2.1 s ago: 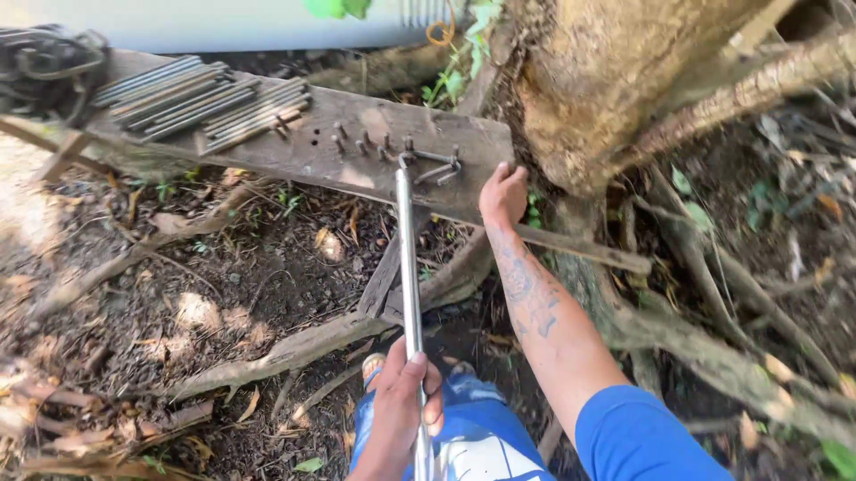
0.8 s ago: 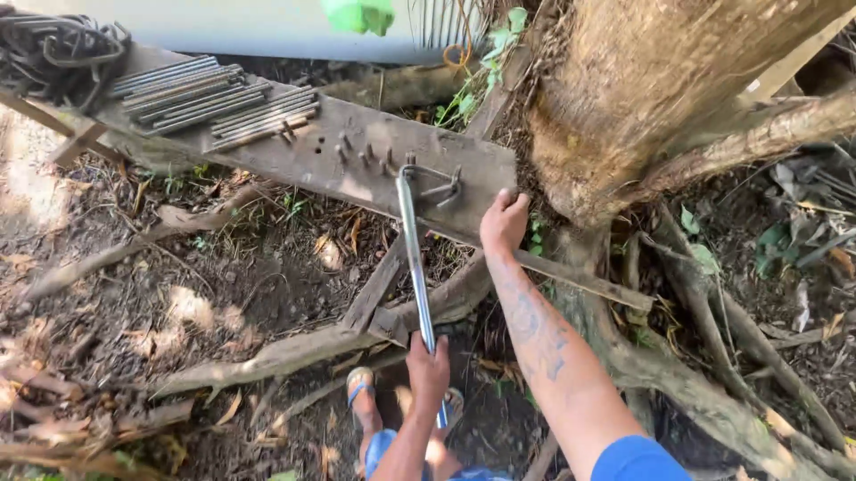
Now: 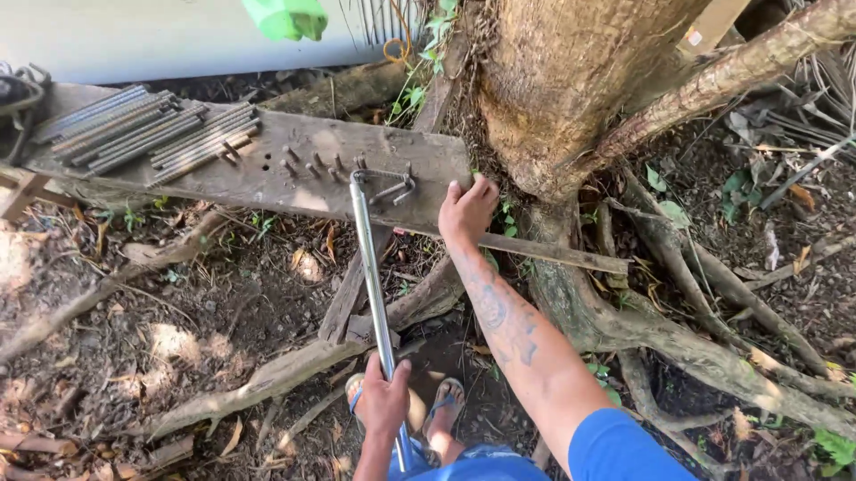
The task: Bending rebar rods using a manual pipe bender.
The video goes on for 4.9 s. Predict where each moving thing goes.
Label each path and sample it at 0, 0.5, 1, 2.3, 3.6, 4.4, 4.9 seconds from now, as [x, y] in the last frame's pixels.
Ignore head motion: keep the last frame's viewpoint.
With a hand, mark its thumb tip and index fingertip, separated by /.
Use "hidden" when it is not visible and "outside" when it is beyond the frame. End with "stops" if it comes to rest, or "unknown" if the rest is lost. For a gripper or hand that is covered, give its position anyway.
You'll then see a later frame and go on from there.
long shiny steel pipe: [380, 321] [380, 319] [371, 317] [322, 319] [376, 332] [415, 340] [412, 284]
rebar piece bent into a loop: [387, 186] [387, 190] [386, 182] [375, 184] [408, 181] [422, 196] [398, 193]
left hand: [407, 367]/[397, 369] [402, 359]/[392, 359] [394, 362]/[381, 362] [328, 373]/[315, 360] [401, 379]/[392, 353] [436, 365]/[421, 363] [451, 330]/[439, 333]
right hand: [454, 184]/[470, 182] [395, 213]/[414, 193] [389, 211]/[413, 186] [395, 214]/[407, 185] [419, 212]/[444, 188] [431, 219]/[446, 194] [412, 216]/[427, 192]

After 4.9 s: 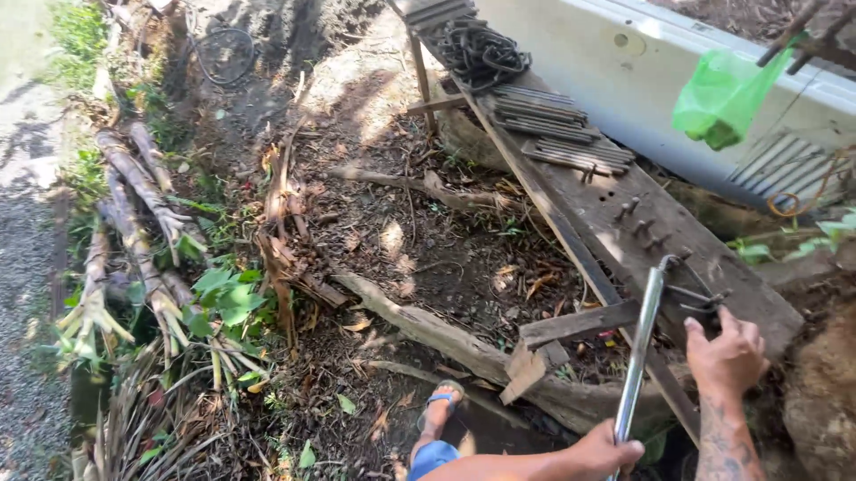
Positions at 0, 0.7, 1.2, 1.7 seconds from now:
long shiny steel pipe: [634, 374] [615, 408] [590, 384] [529, 350]
rebar piece bent into a loop: [690, 291] [715, 308] [701, 293] [701, 308]
left hand: [640, 446]/[623, 438] [626, 451]/[612, 444] [581, 435]/[566, 425] [518, 362]/[511, 351]
right hand: [689, 319]/[723, 311] [757, 317]/[776, 305] [704, 282]/[707, 275] [703, 295]/[707, 286]

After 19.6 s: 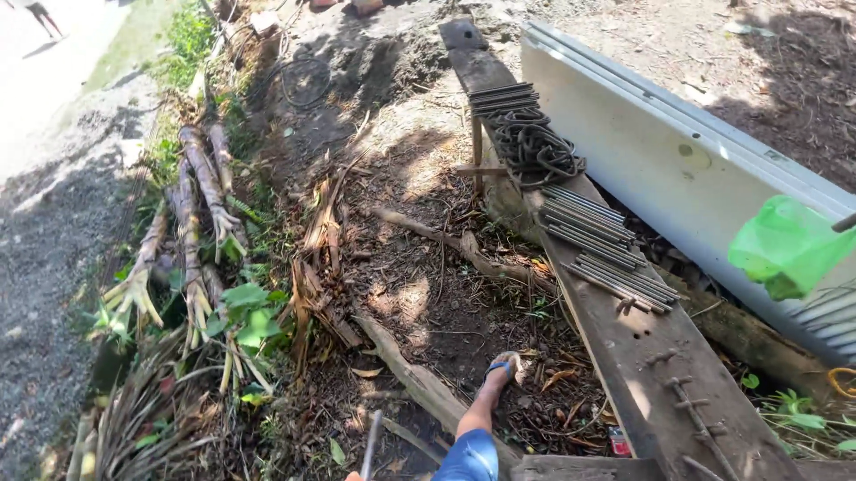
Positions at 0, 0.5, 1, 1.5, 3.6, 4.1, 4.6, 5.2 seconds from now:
long shiny steel pipe: [370, 448] [412, 407] [469, 346] [644, 344] hidden outside outside outside
short straight rebar rod: [698, 422] [698, 422] [729, 419] outside [765, 466] outside outside outside
left hand: [405, 463]/[395, 455] [416, 435]/[405, 433] [473, 377]/[462, 357] [580, 431]/[585, 387] [775, 480]/[771, 477] outside [770, 468]/[774, 475] [764, 462]/[779, 468]

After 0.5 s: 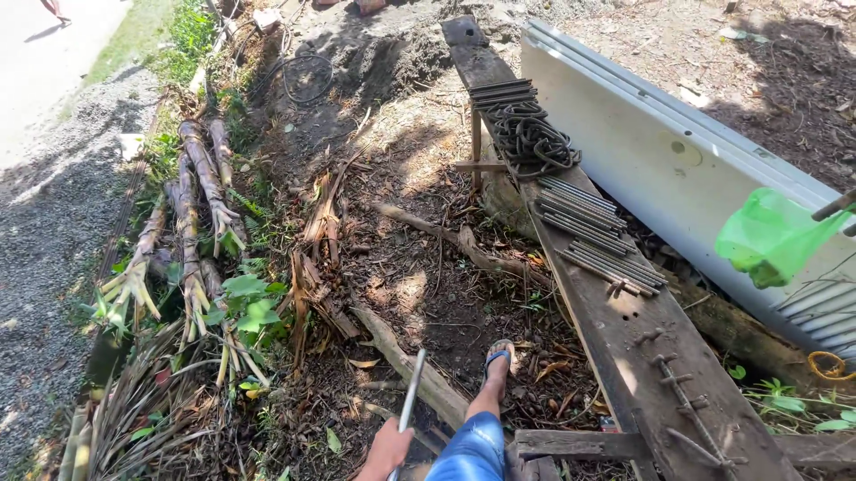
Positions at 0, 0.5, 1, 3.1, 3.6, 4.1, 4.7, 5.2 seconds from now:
long shiny steel pipe: [408, 405] [469, 344] [641, 350] hidden outside outside outside outside
short straight rebar rod: [690, 410] [721, 429] [851, 452] [752, 465] outside outside outside outside
left hand: [410, 432]/[399, 430] [471, 374]/[461, 354] [574, 431]/[581, 389] outside outside outside [756, 476]/outside [760, 476]/outside

